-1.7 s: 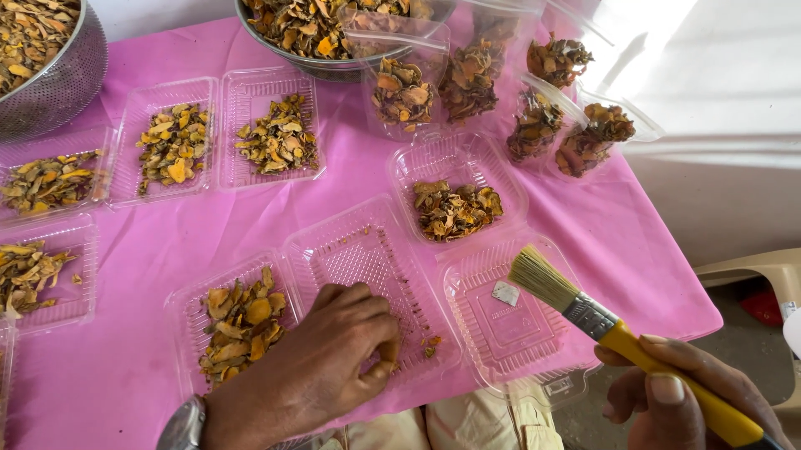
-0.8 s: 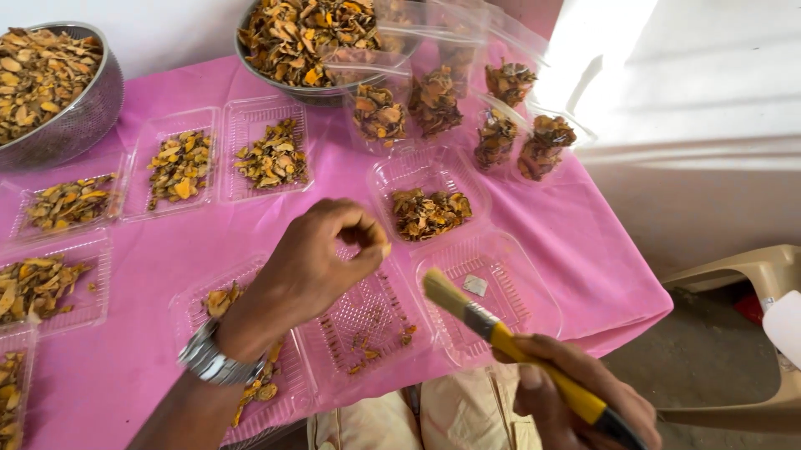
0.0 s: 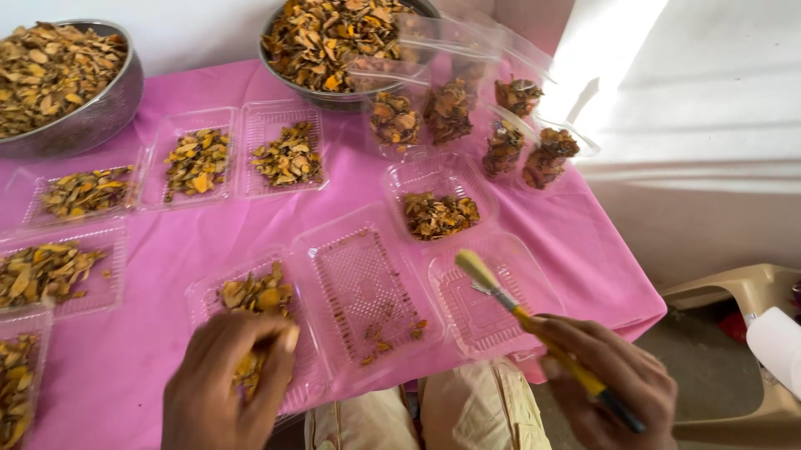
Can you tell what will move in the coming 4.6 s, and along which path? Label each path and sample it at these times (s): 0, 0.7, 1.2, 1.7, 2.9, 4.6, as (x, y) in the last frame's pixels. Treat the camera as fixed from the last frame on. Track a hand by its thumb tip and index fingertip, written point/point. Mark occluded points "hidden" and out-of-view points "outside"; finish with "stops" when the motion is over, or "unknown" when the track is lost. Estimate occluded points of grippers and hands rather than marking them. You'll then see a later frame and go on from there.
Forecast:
yellow-handled paintbrush: (541, 335) (346, 321) (306, 290) stops
clear rectangular clamshell tray with large turmeric slices: (310, 312) (301, 322) (261, 292) (259, 302) stops
left hand: (283, 341)/(289, 336) (300, 413)/(299, 401) (238, 386)/(234, 368) (175, 410)/(176, 402) outside (242, 439)/(218, 437)
right hand: (542, 358)/(537, 327) (372, 343)/(343, 320) (308, 366)/(306, 291) (331, 406)/(325, 343) (372, 439)/(370, 404) (427, 397)/(422, 373)

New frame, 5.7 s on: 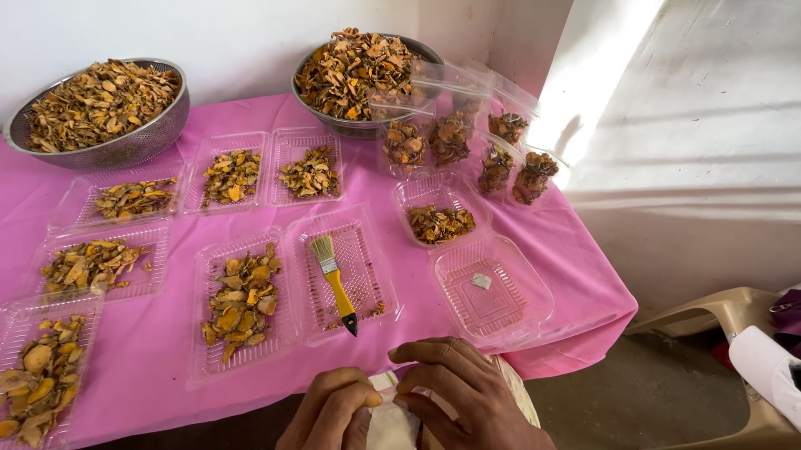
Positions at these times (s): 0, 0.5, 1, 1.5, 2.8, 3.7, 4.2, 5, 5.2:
clear zip-lock bag: (388, 406) (385, 407) (371, 406) (377, 410) (414, 429) (453, 427) (456, 413) (405, 223) (383, 202)
left hand: (363, 398)/(377, 402) (364, 391)/(372, 385) (352, 388)/(360, 376) (361, 395)/(378, 385) (406, 419)/(402, 429) outside/(447, 393) (447, 430)/(442, 361) (422, 233)/(383, 192) (417, 211)/(375, 173)
right hand: (401, 397)/(402, 388) (405, 395)/(401, 377) (387, 411)/(387, 377) (376, 394)/(381, 386) outside outside/(435, 448) outside/(426, 422) (467, 317)/(475, 267) (405, 337)/(424, 264)

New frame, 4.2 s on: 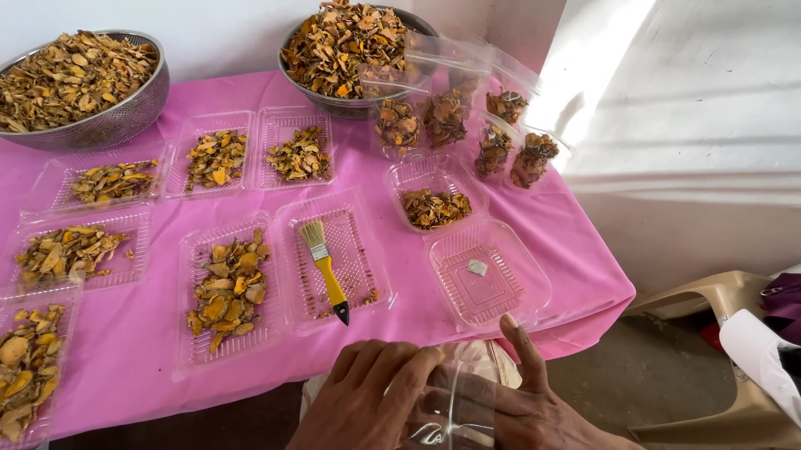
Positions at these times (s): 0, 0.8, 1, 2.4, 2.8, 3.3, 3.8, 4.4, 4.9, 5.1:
clear zip-lock bag: (451, 402) (398, 207) (375, 184) (392, 128) (390, 132) (383, 128) (382, 132) (385, 143) (383, 147) (389, 151)
bunch of small dried turmeric slices: (436, 207) (436, 207) (436, 207) (436, 207) (407, 208) (412, 207) (414, 195) (424, 177) (427, 87) (415, 112)
left hand: (441, 419)/(437, 350) (416, 218)/(375, 173) (411, 194)/(366, 153) (388, 163)/(365, 115) (385, 166)/(366, 116) (380, 163)/(363, 111) (382, 167)/(364, 114) (383, 178)/(371, 138) (378, 180)/(366, 146) (386, 185)/(368, 155)
right hand: (457, 440)/(419, 411) (463, 305)/(472, 253) (399, 326)/(418, 250) (421, 204)/(416, 195) (395, 229)/(401, 200) (416, 214)/(405, 194) (415, 198)/(410, 176) (432, 177)/(423, 162) (429, 97)/(427, 69) (412, 114)/(410, 88)

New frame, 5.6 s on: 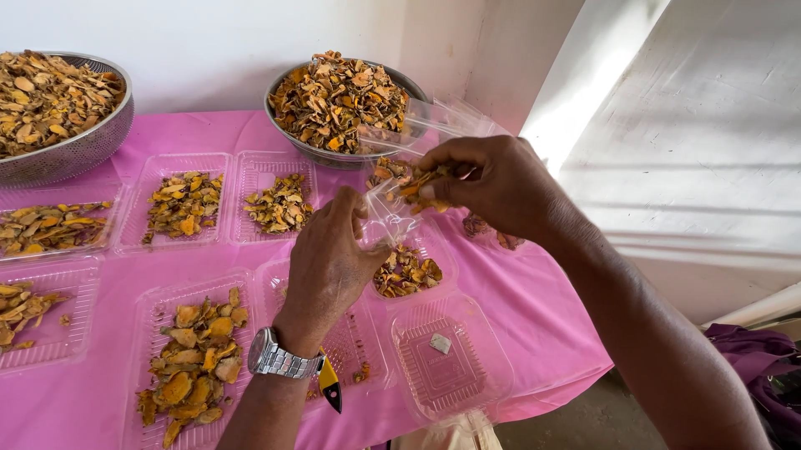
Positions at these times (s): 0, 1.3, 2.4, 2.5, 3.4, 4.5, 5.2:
clear zip-lock bag: (388, 212) (400, 225) (376, 193) (370, 186) (379, 191) (399, 211) (400, 222)
bunch of small dried turmeric slices: (423, 188) (395, 236) (370, 206) (364, 195) (372, 205) (387, 225) (392, 235)
left hand: (384, 253)/(367, 219) (408, 262)/(386, 229) (414, 220)/(371, 169) (405, 216)/(357, 161) (412, 210)/(365, 166) (420, 237)/(391, 199) (425, 245)/(397, 230)
right hand: (420, 190)/(418, 166) (411, 213)/(395, 197) (435, 176)/(429, 161) (415, 237)/(411, 213) (385, 274)/(387, 265) (437, 185)/(420, 174) (416, 201)/(407, 192)

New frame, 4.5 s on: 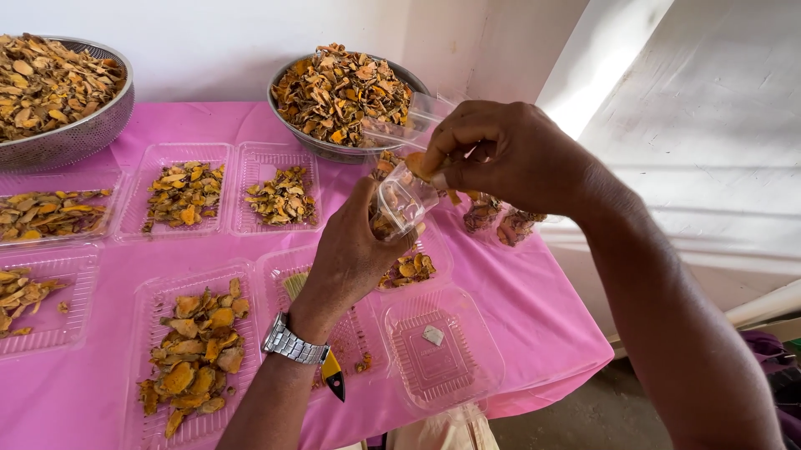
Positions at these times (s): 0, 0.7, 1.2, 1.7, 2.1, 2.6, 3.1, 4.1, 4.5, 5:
clear zip-lock bag: (403, 204) (404, 215) (396, 206) (395, 191) (386, 186) (387, 186) (388, 188) (399, 194) (409, 211) (405, 207)
bunch of small dried turmeric slices: (390, 217) (395, 227) (389, 219) (389, 203) (382, 194) (384, 195) (384, 196) (391, 209) (400, 221) (397, 217)
left hand: (424, 230)/(395, 192) (429, 238)/(401, 222) (431, 229)/(417, 184) (425, 218)/(400, 170) (415, 207)/(382, 160) (415, 212)/(390, 170) (413, 214)/(385, 168) (423, 223)/(395, 198) (430, 237)/(408, 203) (425, 233)/(404, 197)
right hand: (443, 178)/(426, 167) (421, 194)/(412, 185) (391, 169)/(395, 157) (431, 143)/(418, 126) (416, 270)/(402, 232) (387, 281)/(372, 258) (381, 276)/(382, 265) (430, 159)/(426, 146) (423, 173)/(415, 183) (438, 166)/(404, 165)

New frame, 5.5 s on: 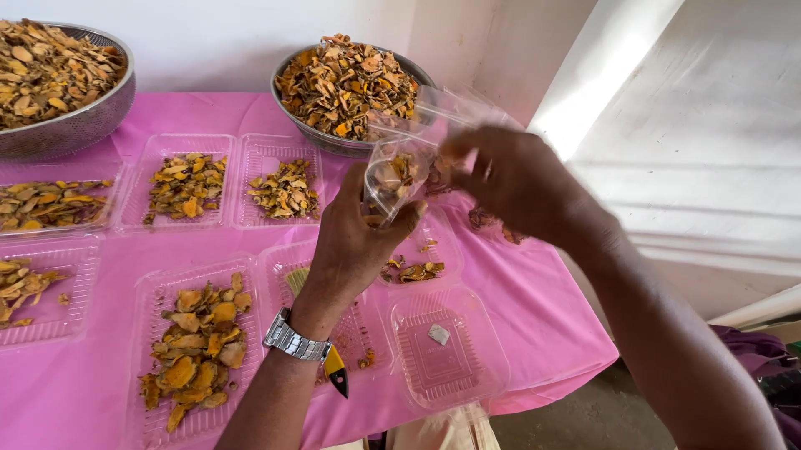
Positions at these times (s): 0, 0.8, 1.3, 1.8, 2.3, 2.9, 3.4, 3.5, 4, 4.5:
clear zip-lock bag: (396, 181) (396, 182) (397, 184) (396, 183) (395, 183) (405, 190) (403, 197) (402, 197) (394, 180) (396, 182)
bunch of small dried turmeric slices: (392, 189) (394, 186) (394, 187) (394, 185) (392, 186) (398, 202) (397, 208) (397, 208) (394, 185) (396, 185)
left hand: (423, 207)/(397, 174) (423, 208)/(379, 163) (426, 208)/(382, 165) (425, 208)/(384, 166) (426, 209)/(383, 168) (432, 223)/(400, 193) (431, 218)/(401, 200) (429, 217)/(400, 199) (428, 204)/(391, 175) (425, 207)/(389, 180)
right hand: (450, 176)/(440, 158) (432, 270)/(418, 261) (405, 278)/(398, 260) (404, 276)/(383, 260) (416, 256)/(401, 244) (432, 140)/(435, 111) (414, 175)/(405, 157) (416, 173)/(409, 157) (421, 259)/(413, 232) (392, 287)/(390, 273)

